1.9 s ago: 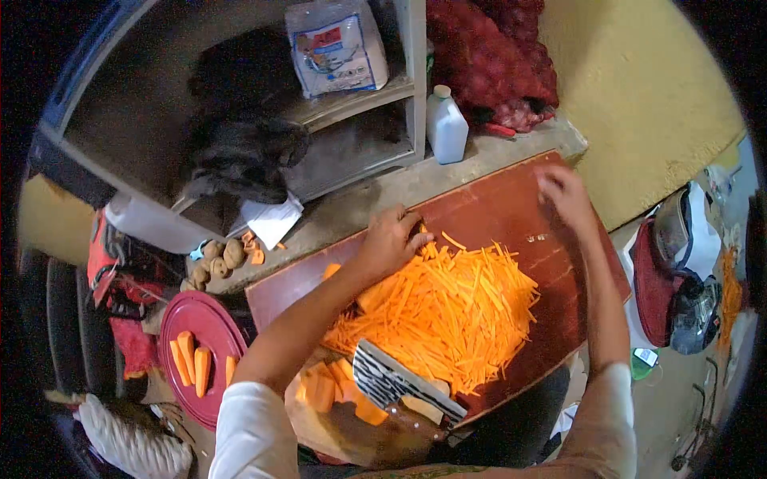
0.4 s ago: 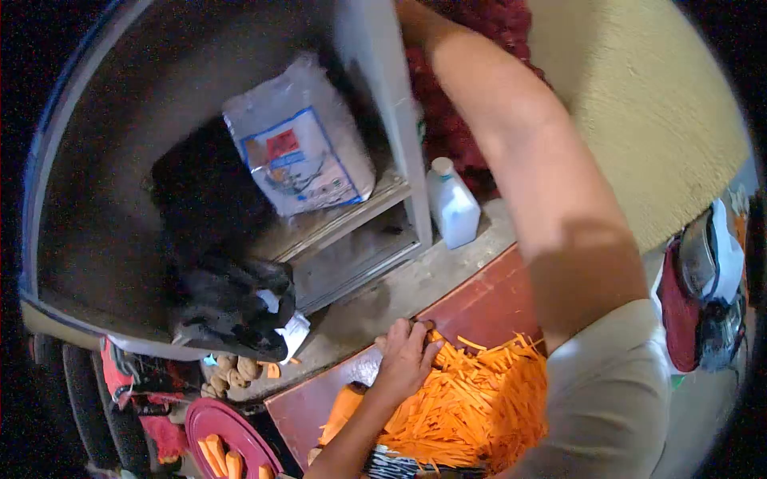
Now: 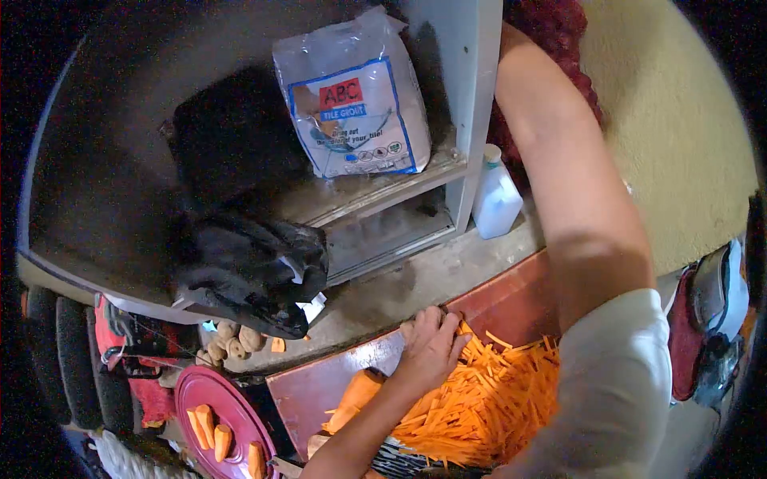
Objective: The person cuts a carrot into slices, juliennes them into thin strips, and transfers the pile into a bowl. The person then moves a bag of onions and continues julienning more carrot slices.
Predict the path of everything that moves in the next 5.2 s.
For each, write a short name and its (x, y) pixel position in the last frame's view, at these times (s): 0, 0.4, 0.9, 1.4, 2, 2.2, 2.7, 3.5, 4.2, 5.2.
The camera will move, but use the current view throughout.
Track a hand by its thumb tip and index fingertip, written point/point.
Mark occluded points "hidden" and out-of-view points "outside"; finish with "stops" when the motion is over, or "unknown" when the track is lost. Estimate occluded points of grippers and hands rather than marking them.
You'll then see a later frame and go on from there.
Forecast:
red mesh sack of onions: (503, 129) (520, 105) (534, 104) (534, 92) (570, 97) (616, 125) (591, 283) (588, 288) (586, 336) (600, 342)
left hand: (468, 338)/(457, 317) (464, 338)/(456, 322) (465, 339)/(456, 320) (465, 343)/(454, 320) (461, 340)/(452, 321) (461, 336)/(452, 320) (467, 333)/(456, 313) (462, 317)/(452, 292) (465, 317)/(458, 301) (455, 307)/(449, 284)
right hand: (446, 4)/outside (459, 2)/outside (489, 3)/outside (508, 1)/outside (647, 54)/(640, 45) (697, 173)/(692, 162) (652, 394)/(663, 371) (655, 348)/(665, 323) (652, 358)/(660, 340) outside

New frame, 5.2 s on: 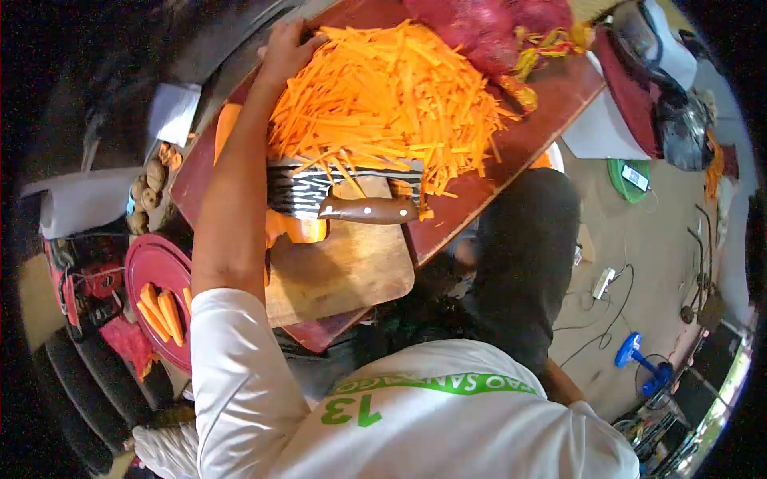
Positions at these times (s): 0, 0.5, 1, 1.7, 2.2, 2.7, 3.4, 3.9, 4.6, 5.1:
red mesh sack of onions: (489, 24) (489, 24) (489, 24) (489, 24) outside outside (512, 8) (529, 24) (517, 53) (518, 76)
left hand: (319, 38)/(309, 25) (323, 41)/(308, 25) (322, 41)/(313, 31) (313, 37)/(310, 30) (313, 37)/(309, 28) (312, 38)/(308, 28) (313, 36)/(312, 29) (327, 7)/(329, 18) outside outside
right hand: (521, 296)/(522, 290) (542, 299)/(541, 299) (529, 245)/(527, 247) outside outside outside outside outside (649, 128)/(655, 112) (640, 162)/(623, 150)

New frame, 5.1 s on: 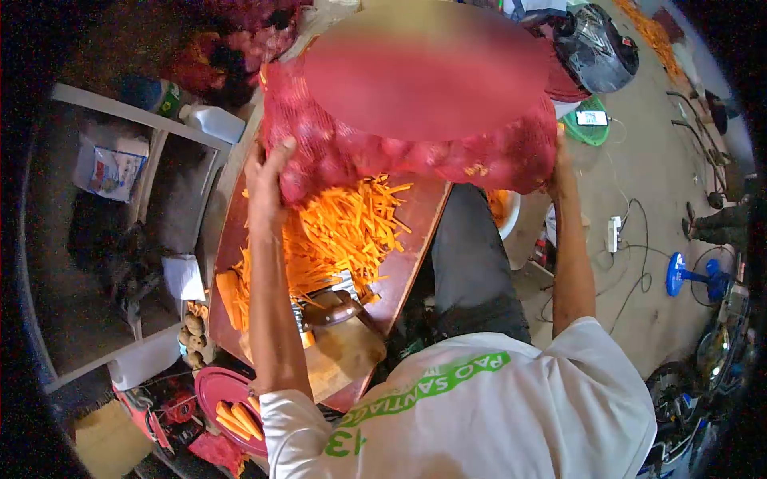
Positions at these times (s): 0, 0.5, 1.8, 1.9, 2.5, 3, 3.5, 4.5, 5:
red mesh sack of onions: (410, 126) (438, 108) (517, 98) (529, 100) (536, 108) (528, 136) (587, 153) (584, 188) (584, 188)
left hand: (289, 134)/(279, 121) (373, 105)/(347, 105) (565, 149)/(552, 131) (571, 158)/(562, 140) (522, 180)/(531, 156) (483, 201)/(495, 179) (489, 206)/(478, 176) (502, 264)/(504, 246) (325, 387)/(316, 382)
right hand: (558, 127)/(540, 123) (570, 144)/(547, 140) (570, 146)/(554, 145) (572, 147)/(558, 142) (578, 111)/(580, 94) (498, 75)/(501, 61) (620, 106)/(627, 99) (498, 291)/(496, 287) (451, 224)/(440, 207)

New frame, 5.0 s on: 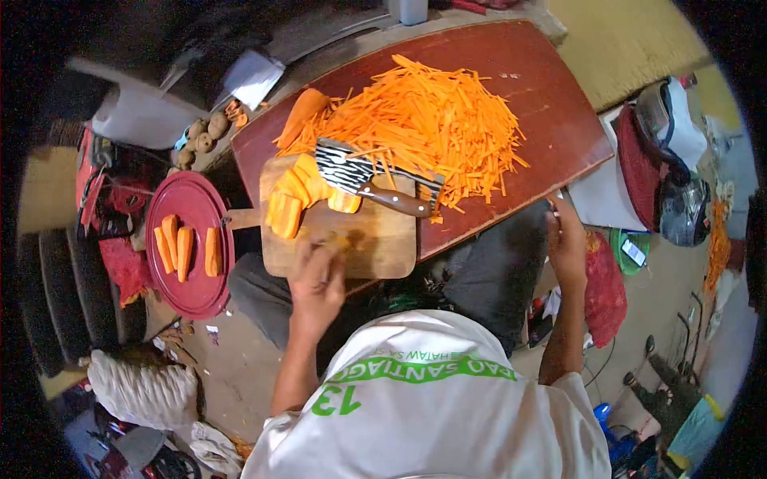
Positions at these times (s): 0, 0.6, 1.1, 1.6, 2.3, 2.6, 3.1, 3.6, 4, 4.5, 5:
patterned cleaver with wooden handle: (366, 175) (365, 162) (441, 126) (455, 121) (502, 119) (446, 157) (408, 147) (418, 185) (404, 195) (385, 208) (380, 209)
small stack of carrot slices: (344, 201) (344, 201) (344, 201) (344, 201) (344, 201) (344, 201) (344, 201) (344, 201) (362, 202) (373, 213) (368, 214)
left hand: (340, 260)/(340, 248) (336, 232)/(331, 220) (341, 240)/(334, 236) (383, 147)/(387, 139) (444, 128)/(445, 117) (363, 143)/(359, 114) (285, 162)/(270, 141) (287, 188)/(267, 167) (357, 222)/(361, 188) (382, 237)/(368, 213) (373, 237)/(363, 204)
right hand: (546, 215)/(546, 199) (408, 200)/(389, 167) (467, 152)/(462, 126) (493, 143)/(467, 137) (527, 143)/(512, 135) (470, 193)/(466, 182) (432, 177)/(435, 166) (440, 226)/(439, 210) (422, 238)/(418, 209) (411, 252)/(402, 226) (405, 249)/(399, 227)

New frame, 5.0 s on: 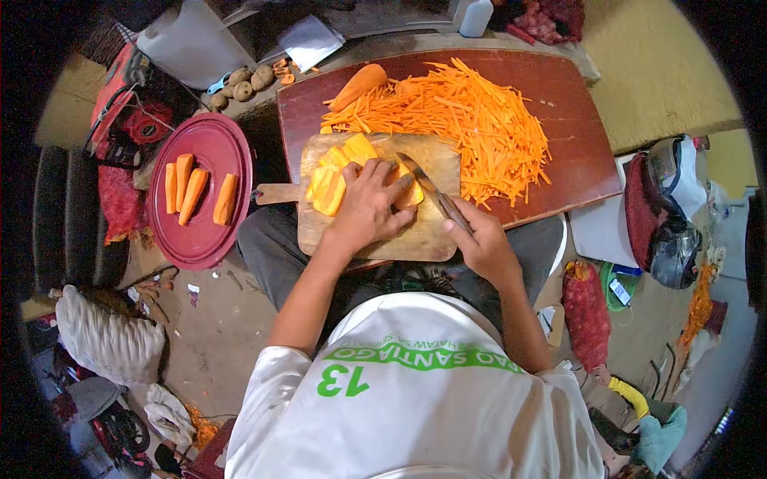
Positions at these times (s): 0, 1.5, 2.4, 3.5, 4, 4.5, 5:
patterned cleaver with wooden handle: (424, 186) (428, 204) (428, 205) (420, 203) (421, 212) (419, 212) (413, 204)
small stack of carrot slices: (409, 189) (412, 204) (414, 205) (406, 208) stops
left hand: (410, 211)/(409, 177) (415, 215)/(414, 200) (408, 219)/(415, 197) (392, 226)/(407, 201) stops
right hand: (448, 223)/(443, 204) (450, 248)/(451, 218) (443, 254)/(446, 223) (435, 250)/(437, 219) (442, 259)/(442, 234) (439, 256)/(438, 230) (429, 244)/(429, 220)

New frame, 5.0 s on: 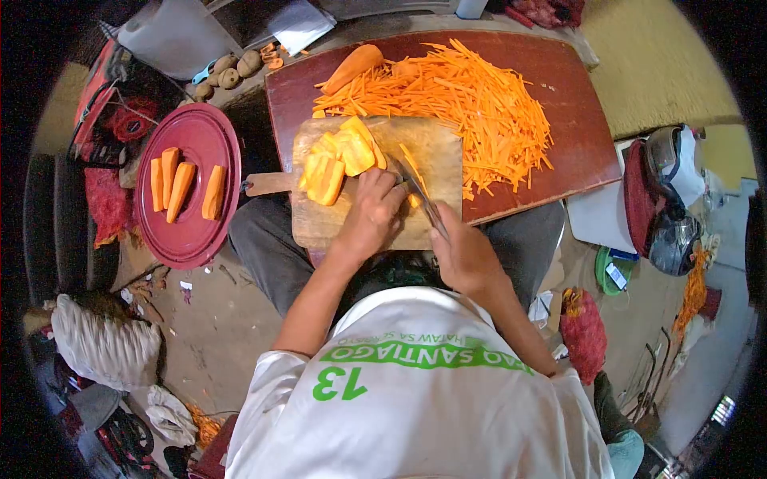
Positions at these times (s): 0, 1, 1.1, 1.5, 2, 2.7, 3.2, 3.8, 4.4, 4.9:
patterned cleaver with wooden handle: (416, 192) (423, 200) (421, 196) (431, 172) (426, 178) (435, 211) (463, 106) (427, 133) stops
left hand: (394, 214)/(406, 189) (397, 209)/(403, 189) (398, 207)/(403, 188) (396, 211)/(405, 190) (417, 213)/(412, 204) (378, 213)/(374, 204) (384, 225)/(379, 213) (253, 295)/(247, 289) (323, 321)/(328, 321) (328, 347)/(332, 348)
right hand: (433, 233)/(432, 208) (449, 248)/(446, 218) (444, 244)/(442, 217) (456, 213)/(452, 190) (455, 216)/(445, 199) (472, 237)/(467, 226) (475, 139)/(476, 115) (480, 205)/(480, 192) (439, 278)/(446, 269) (409, 281)/(407, 270)

